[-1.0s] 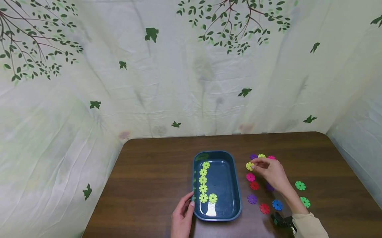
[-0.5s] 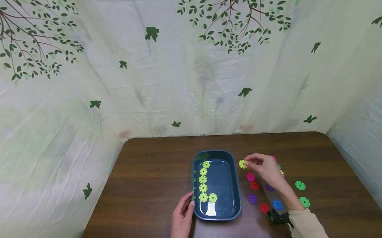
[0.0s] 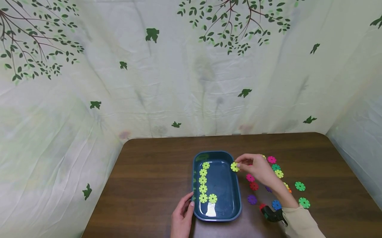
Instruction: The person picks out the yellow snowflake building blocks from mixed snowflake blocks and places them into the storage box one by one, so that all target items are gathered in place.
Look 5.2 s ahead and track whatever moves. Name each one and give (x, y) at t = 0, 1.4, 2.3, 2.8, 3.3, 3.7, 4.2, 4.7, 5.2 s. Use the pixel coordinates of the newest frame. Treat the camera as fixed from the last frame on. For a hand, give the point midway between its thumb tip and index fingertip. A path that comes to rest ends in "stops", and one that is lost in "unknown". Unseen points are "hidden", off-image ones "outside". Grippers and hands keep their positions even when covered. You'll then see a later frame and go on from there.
yellow snowflake block: (235, 167) (213, 179) (211, 188) stops
right hand: (230, 165) (208, 176) (206, 183) (204, 178) (204, 170) (212, 169) (227, 172) (245, 177) (263, 178)

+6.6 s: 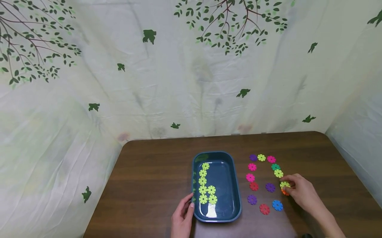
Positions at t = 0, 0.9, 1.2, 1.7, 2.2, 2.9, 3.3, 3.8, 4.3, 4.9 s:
yellow snowflake block: (285, 185) (273, 180) (266, 177) (254, 172) (243, 169) (228, 166) (222, 169) (214, 172) (210, 175) (210, 180)
right hand: (277, 186) (268, 178) (261, 175) (249, 171) (238, 167) (223, 165) (217, 166) (210, 169) (205, 173) (205, 176)

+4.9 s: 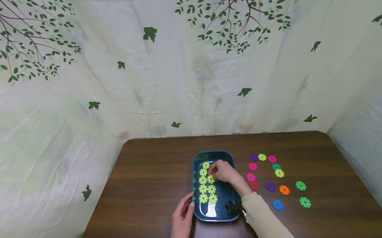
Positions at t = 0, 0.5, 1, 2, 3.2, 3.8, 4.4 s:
right hand: (206, 175) (205, 176) (204, 177) (205, 176) (217, 171) (241, 170) (264, 173)

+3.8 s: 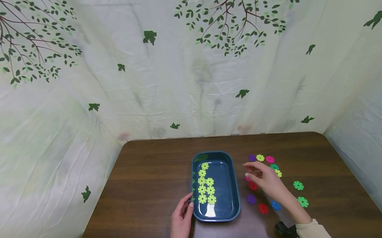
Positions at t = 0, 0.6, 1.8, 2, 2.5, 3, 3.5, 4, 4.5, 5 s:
yellow snowflake block: (278, 173) (278, 173) (276, 173) (276, 173) (271, 172) (262, 169) (252, 167) (241, 166) (230, 163) (221, 165)
right hand: (239, 170) (262, 173) (269, 174) (269, 174) (266, 171) (258, 168) (248, 166) (237, 166) (225, 161) (216, 162)

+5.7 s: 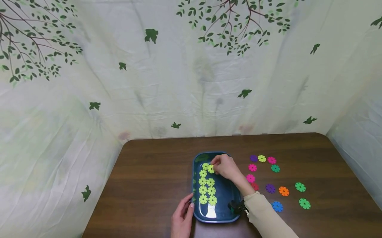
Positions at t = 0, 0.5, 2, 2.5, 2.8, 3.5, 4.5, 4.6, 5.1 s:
right hand: (207, 166) (207, 169) (205, 163) (213, 162) (222, 162) (245, 161) (254, 156) stops

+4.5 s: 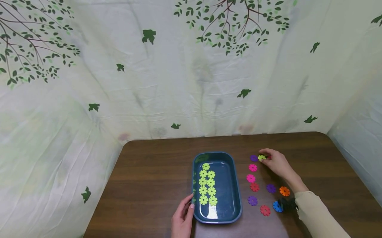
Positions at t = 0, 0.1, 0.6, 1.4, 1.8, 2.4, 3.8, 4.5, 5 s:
yellow snowflake block: (262, 157) (262, 158) (262, 159) (262, 162) (260, 162) (251, 160) (221, 158) (212, 161) (213, 164)
right hand: (254, 156) (254, 157) (254, 159) (257, 160) (255, 160) (247, 158) (218, 156) (209, 159) (208, 161)

